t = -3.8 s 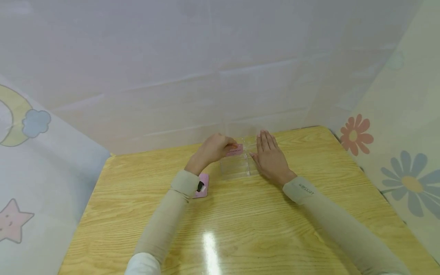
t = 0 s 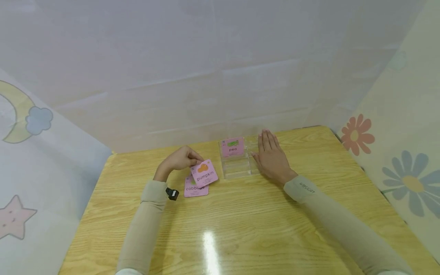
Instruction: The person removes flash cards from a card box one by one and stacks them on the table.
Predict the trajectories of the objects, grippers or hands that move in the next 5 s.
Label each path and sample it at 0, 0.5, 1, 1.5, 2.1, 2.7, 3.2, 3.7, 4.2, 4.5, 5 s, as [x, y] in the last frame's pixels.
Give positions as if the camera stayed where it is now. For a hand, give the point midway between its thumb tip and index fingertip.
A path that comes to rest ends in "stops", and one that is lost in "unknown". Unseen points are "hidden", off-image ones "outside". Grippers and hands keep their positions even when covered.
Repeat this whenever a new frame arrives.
pink pumpkin flash card: [204, 173] [200, 177] [198, 180] [198, 183] [197, 186] [200, 186] [199, 185] [197, 183] [198, 184] [204, 183] [204, 183]
left hand: [205, 163] [202, 167] [199, 169] [199, 172] [198, 174] [200, 174] [201, 174] [200, 174] [201, 171] [204, 167] [211, 158]

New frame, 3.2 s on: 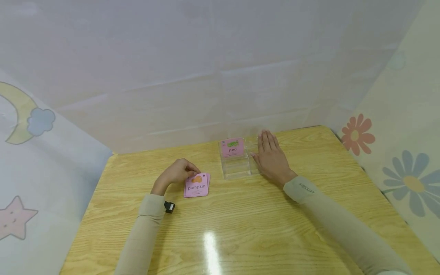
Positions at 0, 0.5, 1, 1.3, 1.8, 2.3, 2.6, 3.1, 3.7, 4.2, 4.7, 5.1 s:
left hand: [201, 175] [201, 174] [201, 171] [204, 167] [211, 158] [219, 147] [222, 143] [233, 143] [240, 142] stops

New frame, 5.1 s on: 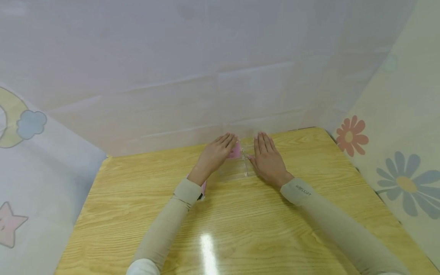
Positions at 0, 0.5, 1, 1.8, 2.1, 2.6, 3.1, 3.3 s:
pink pea flash card: [234, 150] [234, 150] [235, 150] [235, 152] [235, 152] [230, 150] [219, 148] [214, 149]
left hand: [236, 144] [236, 144] [234, 143] [239, 151] [239, 153] [236, 149] [226, 142] [222, 143]

